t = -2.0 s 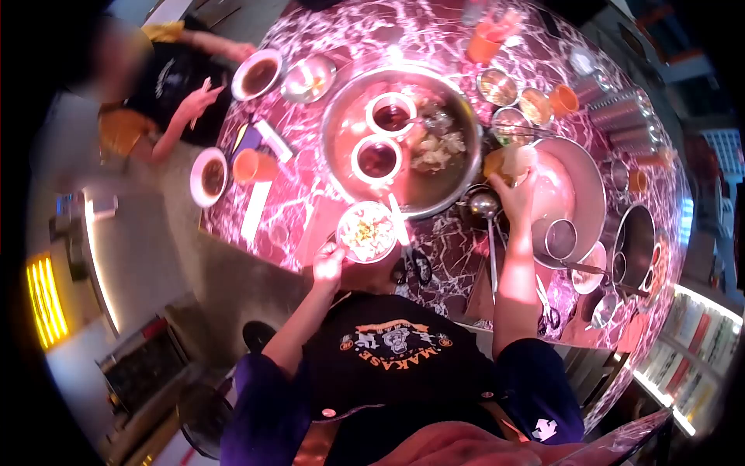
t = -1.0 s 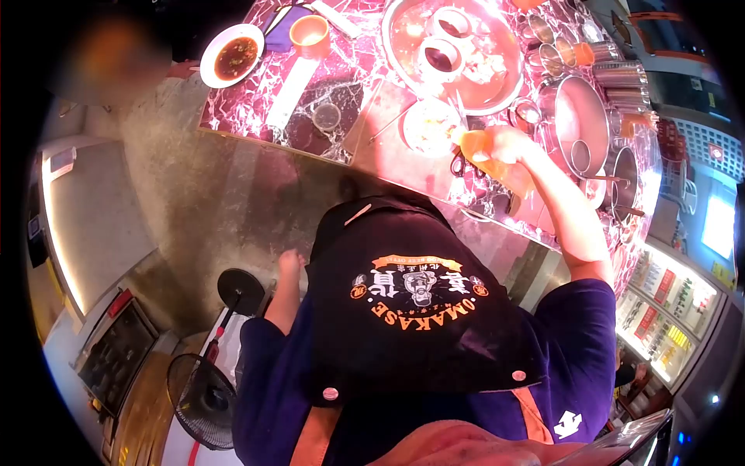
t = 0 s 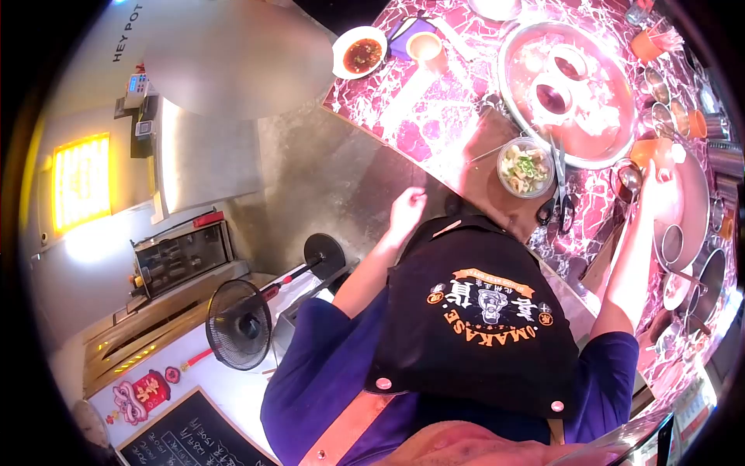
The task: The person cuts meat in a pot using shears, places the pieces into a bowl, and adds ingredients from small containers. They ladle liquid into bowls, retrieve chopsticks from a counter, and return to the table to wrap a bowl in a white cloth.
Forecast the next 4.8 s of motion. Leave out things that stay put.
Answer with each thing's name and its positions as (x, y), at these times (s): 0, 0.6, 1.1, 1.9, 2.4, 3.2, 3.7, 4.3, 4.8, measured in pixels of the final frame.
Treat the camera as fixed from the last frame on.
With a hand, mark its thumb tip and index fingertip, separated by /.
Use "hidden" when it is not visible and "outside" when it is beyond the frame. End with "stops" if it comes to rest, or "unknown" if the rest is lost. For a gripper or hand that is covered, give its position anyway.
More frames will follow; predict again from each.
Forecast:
long steel ladle: (626, 200) (626, 216) (629, 212) (609, 123) (589, 92) (602, 85) (603, 88) (613, 96) (586, 174)
left hand: (424, 197)/(421, 192) (476, 191)/(473, 188) (477, 191)/(470, 188) (409, 172)/(412, 174) (399, 156)/(409, 157) (402, 153)/(408, 154) (403, 147)/(411, 152) (405, 143)/(412, 148) (395, 152)/(404, 153)
right hand: (651, 159)/(670, 172) (613, 242)/(621, 245) (620, 242)/(622, 245) (616, 143)/(613, 133) (588, 92)/(581, 81) (611, 81)/(604, 77) (620, 91)/(613, 86) (634, 108)/(627, 99) (627, 203)/(616, 191)

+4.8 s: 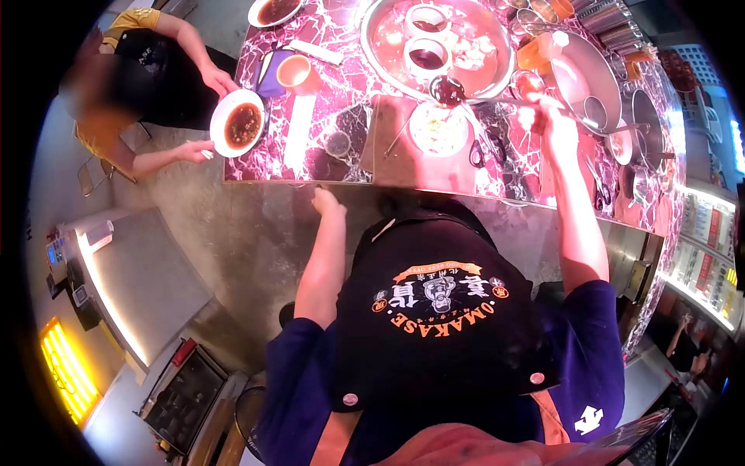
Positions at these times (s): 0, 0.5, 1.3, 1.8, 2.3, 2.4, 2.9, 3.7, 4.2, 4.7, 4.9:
long steel ladle: (495, 100) (493, 131) (481, 60) (453, 33) (479, 28) (487, 42) (498, 166) (568, 107) (567, 122) (550, 126) (548, 126)
left hand: (313, 186)/(320, 183) (325, 247)/(327, 250) (323, 242)/(324, 245) (357, 293)/(358, 295) (331, 263)/(334, 268) (313, 247)/(316, 250) (341, 235)/(342, 238) (409, 278)/(406, 285) (423, 297)/(423, 296) (410, 314)/(413, 314) (423, 316)/(424, 318)
right hand: (546, 100)/(530, 97) (525, 158)/(518, 144) (496, 77)/(488, 65) (436, 19)/(437, 17) (497, 34)/(492, 32) (517, 45)/(506, 38) (518, 186)/(509, 176) (586, 104)/(581, 99) (591, 154)/(587, 148) (566, 155)/(562, 147) (560, 162)/(556, 152)

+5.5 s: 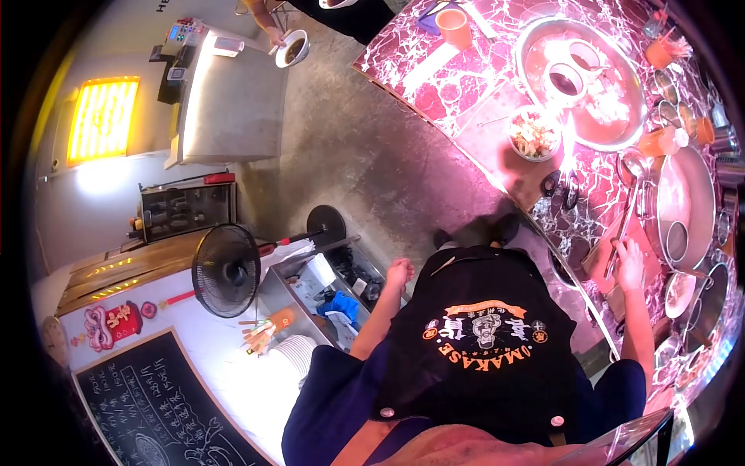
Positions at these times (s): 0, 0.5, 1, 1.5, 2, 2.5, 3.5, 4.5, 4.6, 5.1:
small clear sauce cup with hinged lid: hidden hidden hidden (240, 331) hidden hidden hidden (503, 111) (498, 111) (496, 98)
left hand: (407, 259)/(408, 259) (286, 337)/(284, 333) (234, 344)/(236, 344) (241, 336)/(244, 338) (275, 320)/(275, 322) (276, 317)/(276, 318) (274, 315)/(276, 318) (495, 100)/(497, 100) (495, 95)/(498, 97) (490, 92)/(498, 92)
right hand: (622, 258)/(618, 242) (517, 236)/(515, 231) (435, 237)/(434, 233) (456, 247)/(463, 249) (405, 253)/(407, 251) (443, 248)/(444, 245) (448, 265)/(454, 262) (511, 117)/(520, 87) (556, 90)/(564, 79) (592, 53)/(593, 54)

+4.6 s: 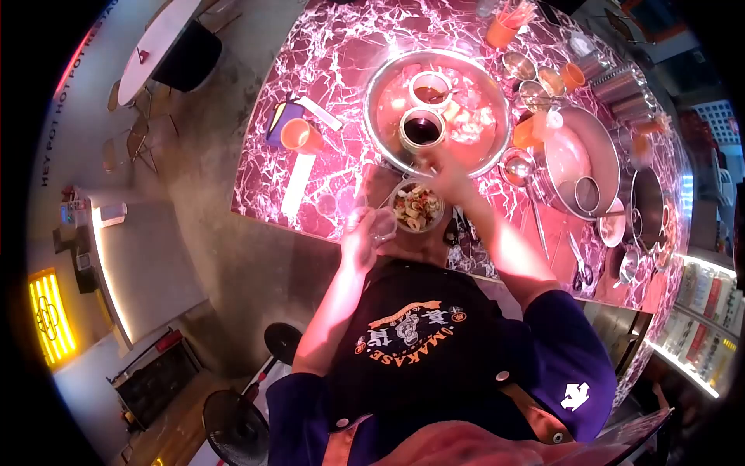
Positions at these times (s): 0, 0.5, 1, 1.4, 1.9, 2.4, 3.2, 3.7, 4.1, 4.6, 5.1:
small sauce ladle: (452, 93) (438, 81) (446, 84) (445, 82) (447, 84) (450, 79) (437, 66) (439, 83) (446, 88) (446, 80) (442, 75)
small clear sauce cup with hinged lid: (378, 225) (370, 201) (382, 157) (390, 139) (393, 136) (396, 105) (416, 86) (404, 91) (399, 97) (406, 96) (409, 97)
left hand: (370, 211)/(372, 211) (362, 198)/(369, 193) (377, 155)/(378, 149) (383, 136)/(385, 132) (385, 133)/(388, 129) (393, 103)/(395, 102) (406, 85)/(408, 89) (397, 88)/(401, 90) (391, 95)/(394, 96) (397, 94)/(400, 96) (400, 93)/(403, 98)
right hand: (420, 174)/(423, 155) (437, 84)/(437, 82) (447, 85)/(444, 88) (451, 84)/(447, 86) (453, 87)/(448, 88) (462, 81)/(457, 83) (473, 89)/(467, 81) (444, 88)/(443, 85) (451, 82)/(446, 86) (463, 83)/(458, 82) (475, 78)/(468, 76)

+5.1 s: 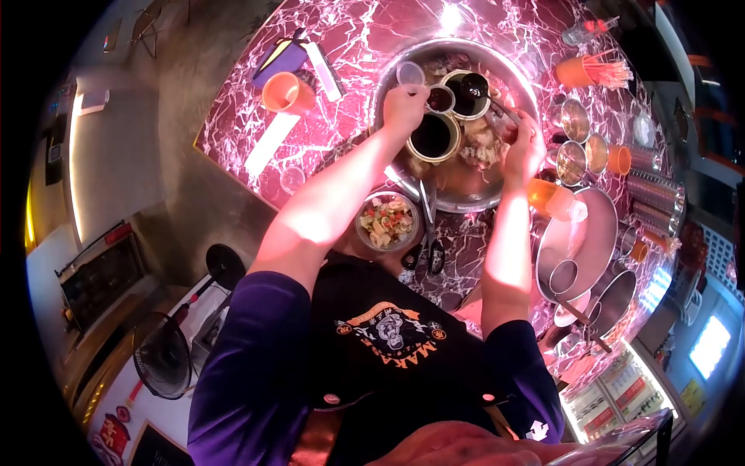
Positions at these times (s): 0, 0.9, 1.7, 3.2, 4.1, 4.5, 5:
small clear sauce cup with hinged lid: (435, 97) (437, 104) (326, 223) (331, 235) (335, 232) (334, 234) (288, 195)
left hand: (427, 89)/(428, 94) (425, 96)/(426, 99) (314, 222)/(318, 219) (321, 244)/(326, 225) (327, 246)/(331, 223) (329, 252)/(334, 231) (284, 210)/(280, 196)
right hand: (525, 120)/(518, 112) (505, 124)/(500, 117) (406, 251)/(405, 246) (327, 248)/(337, 228) (337, 247)/(342, 233) (334, 254)/(341, 237) (352, 301)/(363, 293)

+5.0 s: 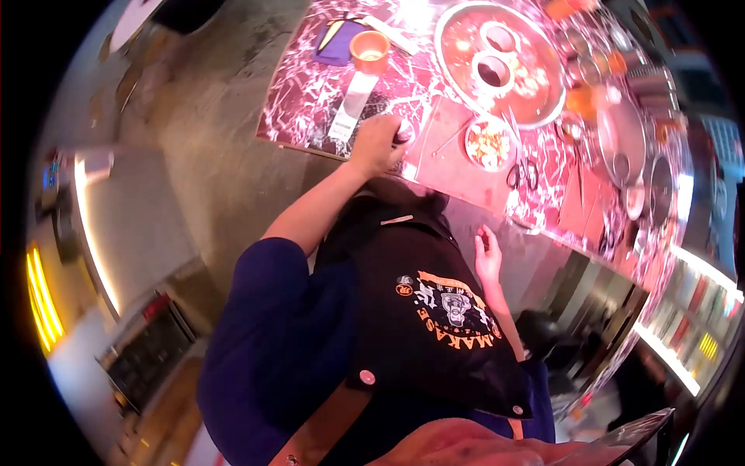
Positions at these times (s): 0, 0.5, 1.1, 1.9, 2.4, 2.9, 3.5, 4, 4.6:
clear round plastic bowl lid: hidden hidden hidden hidden (472, 416) (495, 152) (498, 146) stops
left hand: (406, 144)/(402, 127) (403, 143)/(401, 115) (375, 257)/(377, 248) (365, 278)/(357, 281) (386, 258)/(382, 253) (280, 252)/(282, 255) (336, 275)/(334, 277) (348, 205)/(345, 199) (450, 143)/(449, 132)
right hand: (475, 237)/(482, 227) (394, 315)/(387, 315) (390, 464)/(389, 464) outside (468, 412)/(468, 415) (497, 174)/(506, 164) (481, 151)/(495, 125) (473, 152)/(485, 127) (473, 152)/(486, 125)

